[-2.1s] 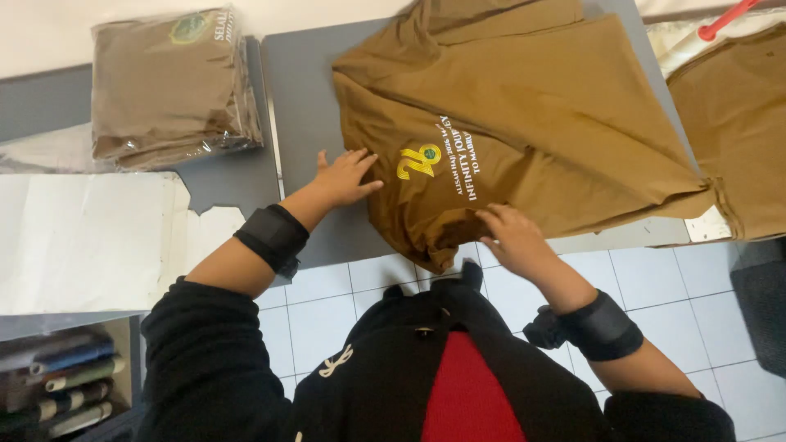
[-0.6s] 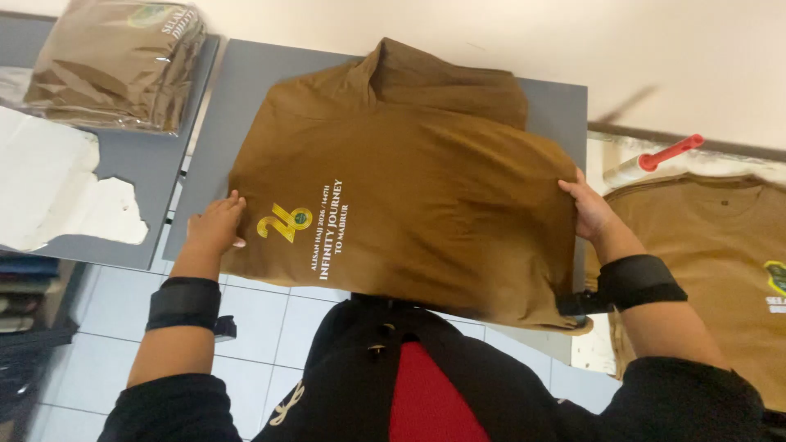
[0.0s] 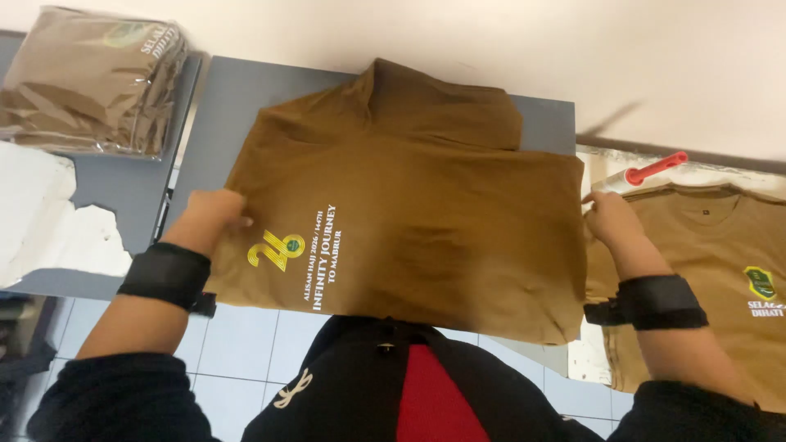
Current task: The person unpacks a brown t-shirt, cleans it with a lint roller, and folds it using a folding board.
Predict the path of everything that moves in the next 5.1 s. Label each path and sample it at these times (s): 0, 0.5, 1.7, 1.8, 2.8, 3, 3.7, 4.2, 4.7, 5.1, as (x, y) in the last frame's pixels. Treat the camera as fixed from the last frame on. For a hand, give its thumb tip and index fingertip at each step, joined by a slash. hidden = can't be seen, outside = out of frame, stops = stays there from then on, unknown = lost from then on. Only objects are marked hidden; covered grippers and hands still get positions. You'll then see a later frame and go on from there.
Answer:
brown long-sleeved t-shirt: (403, 219) (407, 212) (415, 199) (411, 194) (425, 173) (431, 173) (415, 189) (404, 191) (423, 183) (419, 181)
lint roller with red handle: (634, 177) (634, 177) (634, 177) (634, 177) (634, 177) (634, 177) (634, 177) (666, 183) (593, 212) (612, 228)
left hand: (248, 230)/(240, 212) (297, 183)/(295, 119) (277, 77)/(286, 71) (275, 71)/(283, 65) (307, 69)/(303, 53) (310, 94)/(310, 53) (308, 132)/(305, 94) (249, 250)/(222, 210) (274, 253)/(240, 208) (273, 256)/(238, 212)
right hand: (588, 211)/(584, 200) (513, 201)/(525, 149) (534, 150)/(546, 99) (531, 141)/(554, 103) (572, 257)/(608, 244) (590, 252)/(617, 257) (669, 190)/(679, 153) (672, 197)/(684, 197) (572, 241)/(594, 246) (598, 257)/(608, 255)

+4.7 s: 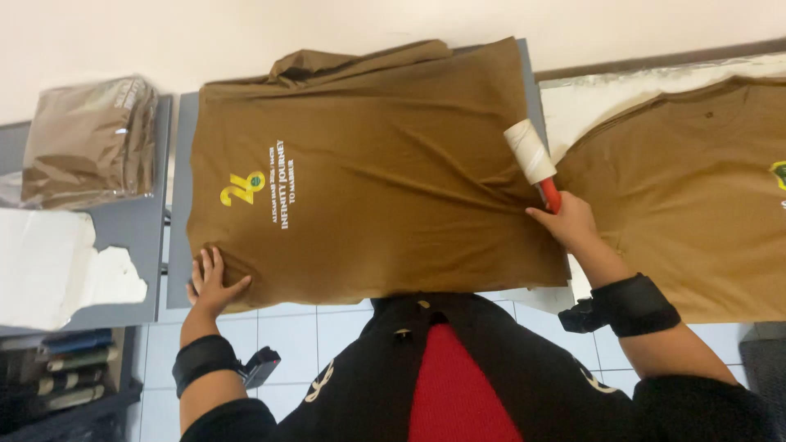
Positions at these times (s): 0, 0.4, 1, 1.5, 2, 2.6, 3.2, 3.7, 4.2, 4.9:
brown long-sleeved t-shirt: (375, 184) (368, 184) (359, 176) (372, 192) (366, 185) (361, 183) (356, 187) (353, 187) (348, 199) (349, 194)
lint roller with red handle: (540, 174) (560, 188) (511, 207) (290, 296) (438, 261) (296, 295) (464, 230) (355, 252) (273, 243) (382, 224)
left hand: (254, 281)/(215, 246) (253, 284)/(214, 249) (237, 283)/(210, 242) (236, 275)/(213, 243) (233, 269)/(210, 240) (234, 271)/(211, 241) (230, 276)/(208, 246) (234, 272)/(209, 242) (233, 277)/(196, 246) (232, 273)/(205, 241)
right hand: (533, 207)/(558, 207) (561, 217)/(572, 213) (516, 232)/(525, 226) (350, 285)/(359, 264) (472, 262)/(495, 243) (354, 296)/(359, 272) (494, 234)/(517, 221) (410, 253)/(426, 237) (324, 240)/(338, 225) (398, 221)/(416, 215)

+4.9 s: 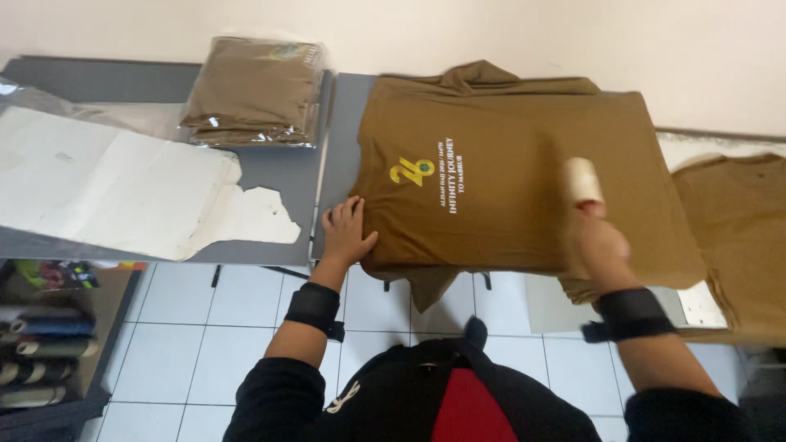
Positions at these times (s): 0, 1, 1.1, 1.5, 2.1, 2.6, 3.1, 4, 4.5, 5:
brown long-sleeved t-shirt: (522, 180) (520, 189) (529, 192) (521, 202) (517, 199) (515, 195) (515, 197) (527, 181) stops
lint roller with red handle: (587, 196) (690, 214) (710, 236) (664, 191) (675, 148) (695, 161) (705, 161) (695, 159) stops
white cardboard folding board: (123, 184) (123, 184) (123, 184) (123, 184) (123, 184) (123, 184) (123, 184) (123, 184) (157, 188) (178, 181)
left hand: (377, 236)/(361, 201) (378, 244)/(368, 203) (378, 245)/(369, 204) (368, 250)/(360, 211) (365, 254)/(345, 219) (362, 251)/(343, 215) (363, 251)/(344, 216) (350, 276)/(312, 282) (327, 257)/(299, 219) (262, 211)/(261, 202)
right hand: (542, 216)/(552, 217) (680, 228)/(686, 230) (709, 239)/(716, 241) (693, 206)/(701, 204) (687, 157)/(693, 158) (711, 156)/(721, 151) (724, 144)/(743, 134) (682, 296)/(704, 283) (668, 291)/(696, 272) (607, 217)/(613, 197)

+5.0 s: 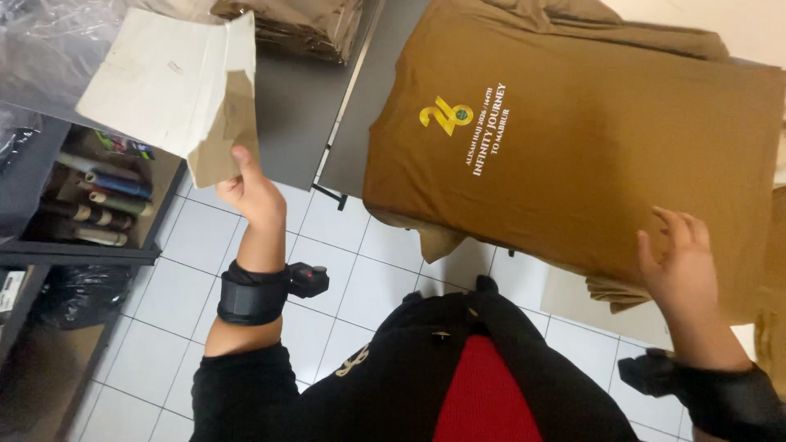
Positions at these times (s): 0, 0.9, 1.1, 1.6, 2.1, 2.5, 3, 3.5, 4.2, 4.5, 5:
brown long-sleeved t-shirt: (577, 153) (577, 153) (577, 153) (577, 153) (577, 153) (577, 153) (577, 153) (577, 153) (563, 170) (536, 184) (539, 180)
white cardboard folding board: (184, 92) (579, 166) (545, 167) (550, 161) (551, 142) (556, 147) (561, 155) (568, 161) (545, 156) stops
left hand: (243, 150)/(246, 139) (575, 252)/(594, 210) (476, 239)/(466, 202) (415, 172)/(404, 137) (420, 183)/(403, 141) (420, 174)/(417, 141) (421, 174)/(420, 140) (421, 173)/(420, 144) (396, 234)/(365, 221) (419, 281)/(408, 269) (418, 318)/(414, 315)
right hand: (640, 236)/(656, 215) (678, 190)/(683, 163) (671, 214)/(663, 209) (581, 216)/(577, 192) (483, 176)/(480, 127) (486, 179)/(481, 131) (490, 181)/(485, 132) (491, 184)/(487, 133) (625, 222)/(649, 185) (721, 312)/(758, 305) (711, 326)/(718, 319)

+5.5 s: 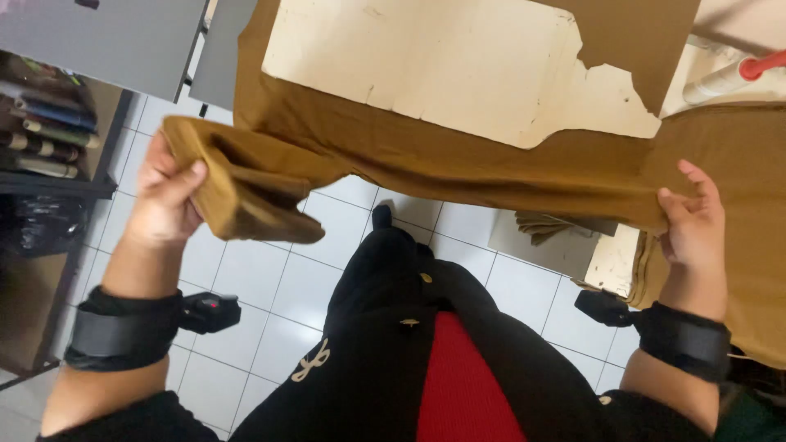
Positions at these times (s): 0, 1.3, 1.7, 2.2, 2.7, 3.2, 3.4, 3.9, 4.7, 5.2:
brown long-sleeved t-shirt: (448, 123) (461, 79) (460, 57) (418, 41) (425, 41) (414, 28) (414, 32) (414, 40) (445, 53) (453, 49)
left hand: (205, 165)/(200, 128) (298, 90)/(280, 46) (289, 83)/(273, 41) (328, 101)/(319, 56) (334, 106)/(331, 57) (333, 104)/(327, 56) (331, 102)/(326, 55) (331, 104)/(320, 59) (333, 94)/(320, 68) (335, 86)/(337, 42)
right hand: (663, 195)/(677, 168) (667, 198)/(677, 207) (593, 164)/(622, 142) (433, 20)/(423, 0) (422, 23)/(411, 8) (337, 50)/(351, 4) outside (710, 18)/(693, 13) (597, 161)/(597, 155) (575, 156)/(582, 115)

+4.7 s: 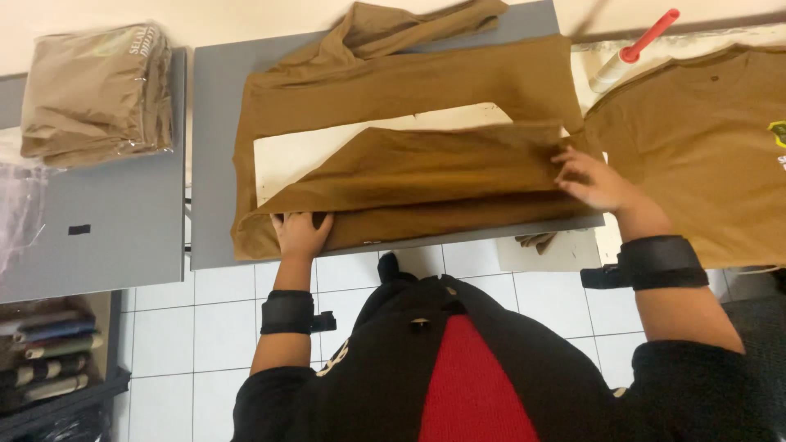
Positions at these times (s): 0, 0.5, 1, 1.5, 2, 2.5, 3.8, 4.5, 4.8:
brown long-sleeved t-shirt: (411, 153) (417, 149) (416, 138) (443, 153) (420, 136) (420, 152) (414, 155) (401, 160) (384, 165)
left hand: (333, 215)/(313, 199) (335, 210)/(325, 178) (291, 92)/(292, 69) (382, 35)/(403, 34) (273, 20)/(269, 31) (265, 192)/(270, 194) (278, 321)/(268, 314) (222, 308)/(210, 280) (202, 342)/(211, 317)
right hand: (565, 185)/(562, 180) (545, 187)/(535, 155) (556, 107)/(550, 86) (559, 63)/(550, 50) (574, 49)/(569, 46) (583, 139)/(578, 136) (589, 123)/(590, 113) (384, 206)/(375, 181) (382, 188)/(375, 168)

